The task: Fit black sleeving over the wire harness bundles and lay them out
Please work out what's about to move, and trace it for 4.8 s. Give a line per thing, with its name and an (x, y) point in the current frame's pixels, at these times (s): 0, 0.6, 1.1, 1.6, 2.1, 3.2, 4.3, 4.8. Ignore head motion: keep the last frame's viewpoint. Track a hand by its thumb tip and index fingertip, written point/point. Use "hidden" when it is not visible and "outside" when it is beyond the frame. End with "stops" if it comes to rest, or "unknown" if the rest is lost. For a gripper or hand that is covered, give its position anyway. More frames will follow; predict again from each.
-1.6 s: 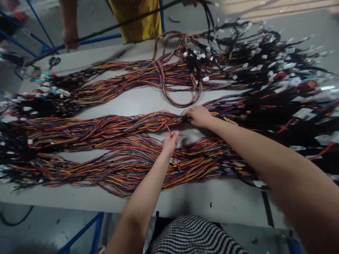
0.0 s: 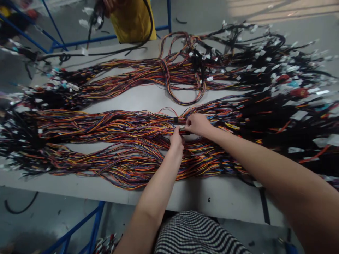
multicolored wire harness bundle: (156, 131) (157, 132) (159, 131) (159, 131) (158, 139) (155, 142) (156, 143) (159, 144)
thin red stick tool: hidden (183, 156) (186, 156) (182, 158) (182, 168) hidden (185, 172) hidden
short black wrapping strip: (184, 131) (187, 133) (187, 133) (187, 133) (186, 143) (184, 144) (182, 144) (184, 137)
left hand: (179, 123)/(178, 133) (181, 131)/(181, 132) (180, 127)/(182, 130) (179, 127)/(178, 137) (181, 141)/(178, 146) unknown
right hand: (186, 126)/(187, 126) (184, 127)/(187, 131) (205, 121)/(202, 128) (186, 140)/(188, 146) (193, 113)/(193, 114) (184, 142)/(186, 145) (182, 137)/(185, 143) (184, 130)/(182, 134)

